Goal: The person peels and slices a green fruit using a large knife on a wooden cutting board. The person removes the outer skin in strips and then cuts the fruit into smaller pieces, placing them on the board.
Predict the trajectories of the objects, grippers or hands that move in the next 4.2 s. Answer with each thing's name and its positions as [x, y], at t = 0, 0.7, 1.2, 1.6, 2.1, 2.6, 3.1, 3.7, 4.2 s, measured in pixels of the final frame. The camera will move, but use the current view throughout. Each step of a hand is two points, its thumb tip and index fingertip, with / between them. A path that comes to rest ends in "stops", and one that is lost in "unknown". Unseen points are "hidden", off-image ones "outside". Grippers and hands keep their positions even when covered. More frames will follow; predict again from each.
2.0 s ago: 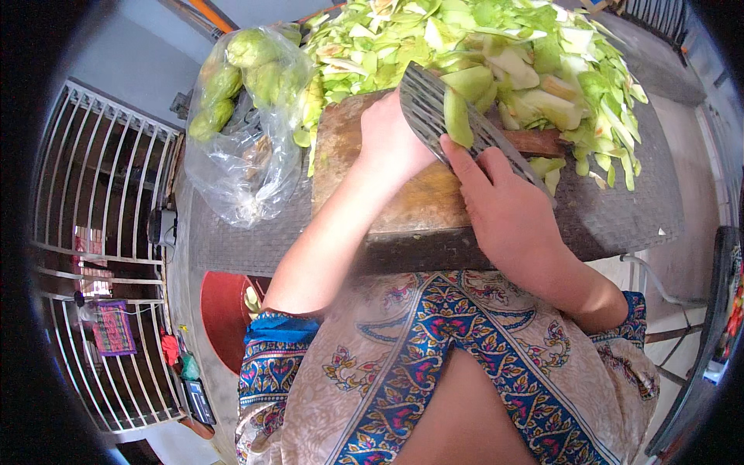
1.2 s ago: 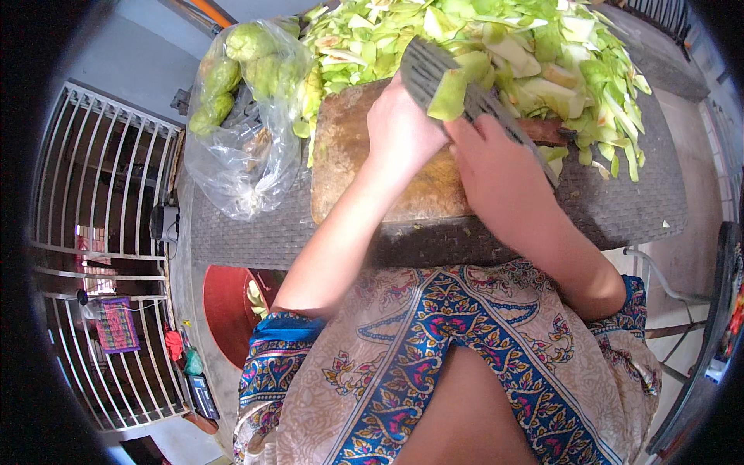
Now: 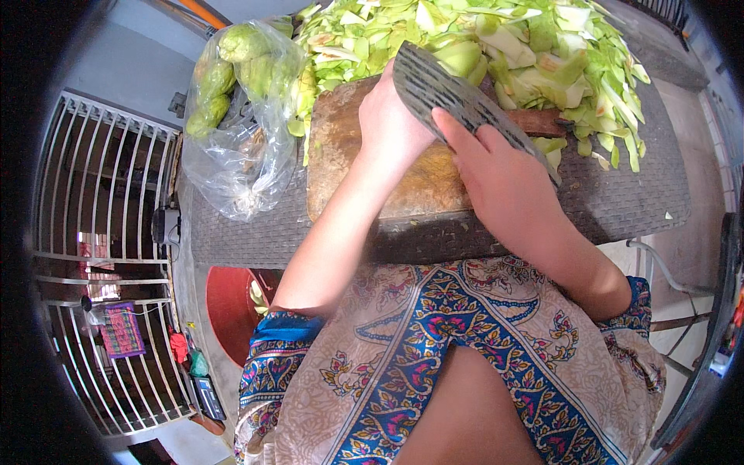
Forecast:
large cleaver knife with striped blade: [456, 105] [469, 60] [446, 105] [446, 101] [423, 85] [457, 36] [391, 51] [398, 116] [410, 101]
pale green chayote fruit: [458, 63] [429, 82] [447, 61] [446, 59] [445, 58] [424, 69] [355, 81] [346, 150] [336, 146]
left hand: [449, 100]/[429, 72] [441, 87]/[403, 60] [443, 95]/[421, 51] [440, 89]/[415, 51] [442, 89]/[413, 61] [435, 100]/[386, 62] [368, 104]/[313, 70] [379, 176]/[304, 134] [319, 172]/[299, 134]
right hand: [467, 164]/[445, 115] [500, 121]/[485, 80] [467, 165]/[439, 118] [469, 158]/[444, 111] [453, 136]/[428, 96] [475, 53]/[464, 33] [403, 67]/[394, 51] [417, 129]/[402, 120] [421, 131]/[417, 99]

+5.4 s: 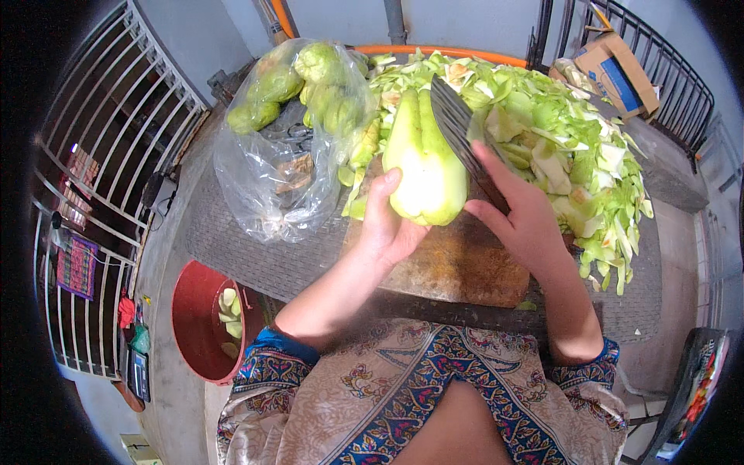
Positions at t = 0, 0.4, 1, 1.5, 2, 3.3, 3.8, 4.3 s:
large cleaver knife with striped blade: [463, 137] [440, 231] [438, 232] [442, 226] [467, 203] [477, 192] [526, 154] [441, 221]
pale green chayote fruit: [424, 160] [429, 156] [432, 163] [428, 167] [431, 196] [430, 198] [442, 204] [425, 171]
left hand: [390, 170]/[431, 150] [396, 176]/[426, 168] [376, 168]/[426, 153] [370, 169]/[424, 157] [396, 181]/[435, 176] [409, 177]/[433, 172] [409, 182]/[447, 182] [378, 170]/[429, 163]
right hand: [466, 208]/[487, 146] [455, 291]/[476, 254] [445, 290]/[469, 266] [447, 284]/[476, 259] [473, 253]/[501, 239] [488, 230]/[512, 230] [530, 186]/[545, 197] [460, 266]/[491, 241]

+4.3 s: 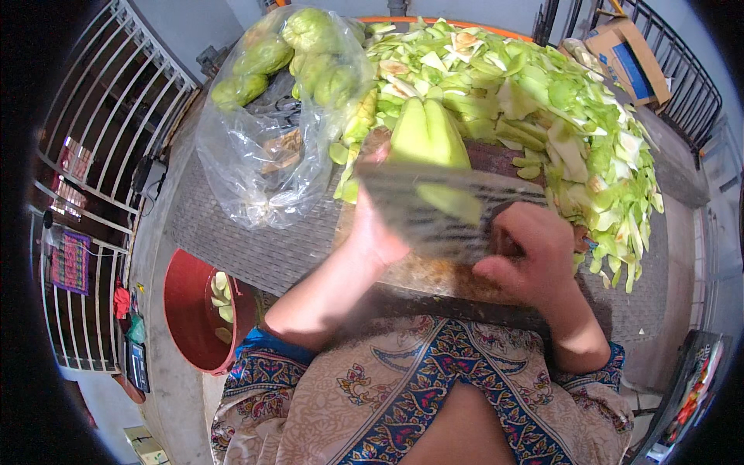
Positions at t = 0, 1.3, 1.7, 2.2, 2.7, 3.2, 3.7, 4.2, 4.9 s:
large cleaver knife with striped blade: [448, 209] [449, 205] [538, 123] [467, 189] [436, 234] [443, 222] [469, 179] [533, 123] [452, 202]
pale green chayote fruit: [428, 149] [452, 170] [434, 181] [423, 173] [446, 158] [427, 146] [428, 171] [439, 178] [421, 141]
left hand: [373, 147]/[433, 139] [400, 162]/[446, 162] [385, 151]/[442, 147] [372, 151]/[426, 147] [390, 166]/[439, 164] [371, 166]/[423, 150] [384, 164]/[431, 154] [379, 161]/[449, 150] [360, 150]/[415, 139]
right hand: [468, 262]/[504, 233] [468, 247]/[513, 234] [541, 155]/[562, 179] [467, 240]/[513, 234] [443, 292]/[492, 261] [447, 277]/[500, 255] [468, 227]/[516, 220] [527, 161]/[550, 181] [460, 254]/[505, 234]

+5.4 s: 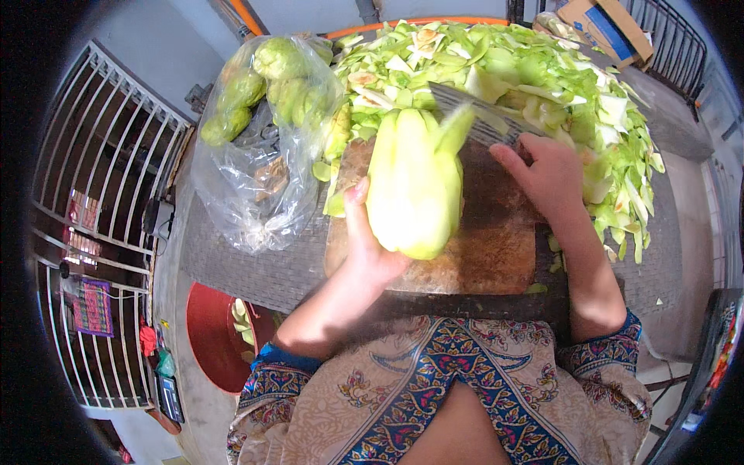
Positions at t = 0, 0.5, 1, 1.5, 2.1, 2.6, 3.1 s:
large cleaver knife with striped blade: [482, 122] [472, 135] [428, 207] [451, 168] [412, 237] [435, 172] [454, 159]
pale green chayote fruit: [414, 184] [404, 171] [413, 146] [407, 178] [410, 158] [418, 186] [400, 182]
left hand: [340, 178]/[405, 155] [344, 161]/[411, 146] [370, 174]/[417, 166] [364, 172]/[409, 158] [353, 170]/[418, 150] [363, 176]/[402, 159] [346, 165]/[406, 150]
right hand: [485, 162]/[523, 170] [485, 186]/[523, 189] [443, 253]/[492, 231] [466, 214]/[510, 205] [436, 294]/[489, 252] [461, 213]/[507, 206] [470, 209]/[512, 207]

